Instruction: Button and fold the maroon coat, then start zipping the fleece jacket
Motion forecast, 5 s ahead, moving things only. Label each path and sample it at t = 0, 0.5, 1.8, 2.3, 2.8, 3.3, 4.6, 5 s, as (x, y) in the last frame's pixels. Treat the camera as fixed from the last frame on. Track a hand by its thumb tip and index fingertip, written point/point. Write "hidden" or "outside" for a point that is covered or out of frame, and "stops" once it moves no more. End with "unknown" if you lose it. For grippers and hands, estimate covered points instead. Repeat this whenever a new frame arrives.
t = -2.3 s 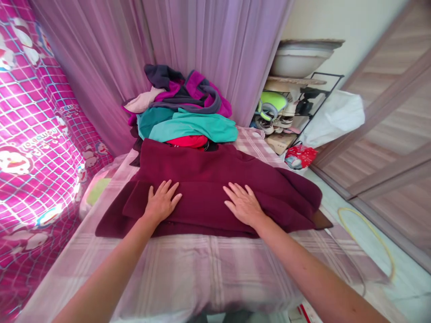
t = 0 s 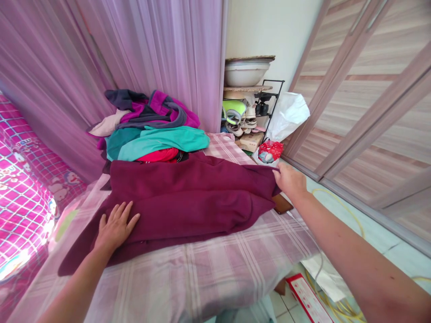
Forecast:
maroon coat: (185, 202) (185, 201) (191, 210) (187, 205) (182, 198) stops
left hand: (136, 214)/(131, 203) (136, 215)/(132, 202) (125, 172)/(126, 162) (111, 172)/(109, 171) (146, 213)/(148, 201) (151, 217)/(150, 203) (115, 257)/(124, 237) (116, 262)/(123, 238)
right hand: (273, 171)/(275, 169) (274, 199)/(266, 185) (235, 170)/(237, 161) (228, 158)/(227, 155) (212, 185)/(205, 177) (214, 195)/(211, 184) (248, 212)/(235, 206) (249, 218)/(235, 211)

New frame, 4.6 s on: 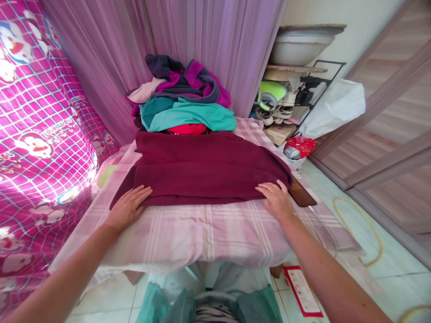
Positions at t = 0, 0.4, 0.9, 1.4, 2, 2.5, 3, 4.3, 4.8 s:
left hand: (146, 204)/(152, 191) (147, 207)/(151, 192) (174, 176)/(172, 166) (171, 171)/(169, 171) (175, 171)/(171, 164) (172, 172)/(170, 166) (169, 172)/(168, 168) (139, 157)/(135, 159) (148, 139)/(152, 131)
right hand: (267, 196)/(253, 189) (267, 201)/(254, 192) (232, 180)/(229, 169) (236, 170)/(237, 165) (229, 171)/(227, 168) (227, 170)/(226, 167) (226, 172)/(223, 167) (243, 141)/(242, 139) (233, 137)/(237, 139)

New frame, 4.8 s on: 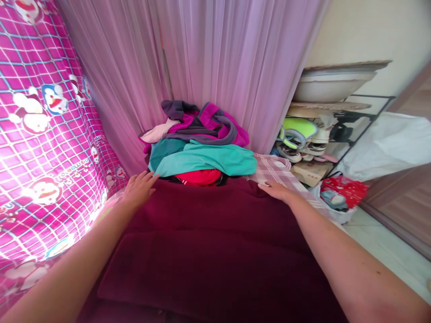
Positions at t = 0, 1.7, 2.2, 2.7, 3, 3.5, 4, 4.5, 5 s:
maroon coat: (212, 251) (215, 262) (213, 262) (214, 261) (215, 261) (223, 264) (223, 264) (215, 258) (215, 260)
left hand: (153, 189)/(158, 177) (137, 197)/(145, 191) (138, 220)/(149, 209) (146, 200)/(151, 195) (158, 219)/(164, 207) (149, 245)/(150, 238) (131, 266)/(134, 253) (143, 224)/(151, 208) (136, 230)/(143, 223)
right hand: (257, 185)/(262, 186) (263, 231)/(259, 217) (264, 226)/(269, 220) (271, 216)/(271, 206) (261, 214)/(256, 205) (254, 250)/(253, 240) (263, 262)/(253, 245) (273, 224)/(267, 203) (284, 233)/(278, 233)

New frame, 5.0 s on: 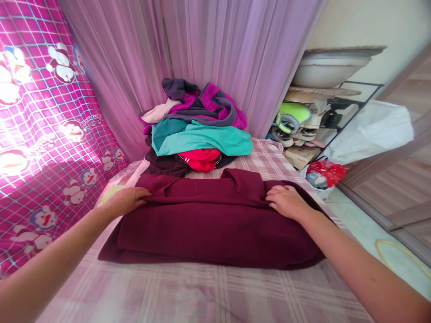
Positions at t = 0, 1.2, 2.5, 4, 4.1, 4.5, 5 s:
left hand: (146, 198)/(151, 194) (176, 183)/(174, 184) (203, 161)/(210, 161) unknown
right hand: (271, 198)/(266, 200) (249, 175)/(242, 172) (250, 185)/(240, 179) (262, 210)/(256, 210) (263, 211)/(256, 211) (262, 178)/(264, 173) (283, 190)/(281, 194)

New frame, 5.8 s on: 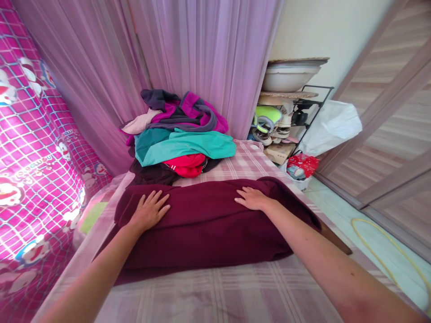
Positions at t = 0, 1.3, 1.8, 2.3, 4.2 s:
maroon coat: (205, 227) (205, 227) (205, 227) (210, 225) (228, 226)
left hand: (167, 207)/(168, 196) (164, 203)/(162, 191) (154, 195)/(155, 186) (130, 214)/(127, 213) (176, 183)/(169, 173)
right hand: (234, 198)/(237, 193) (230, 193)/(236, 184) (222, 192)/(223, 182) (209, 211)/(211, 200) (194, 210)/(193, 190)

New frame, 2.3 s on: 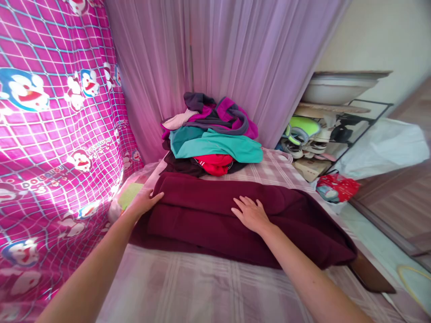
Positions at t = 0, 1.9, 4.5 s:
maroon coat: (232, 220) (255, 222) (255, 219)
left hand: (165, 194)/(160, 194) (210, 174)/(203, 165) (237, 199)/(238, 188)
right hand: (233, 208)/(234, 199) (225, 200)/(224, 183) (251, 183)/(254, 171)

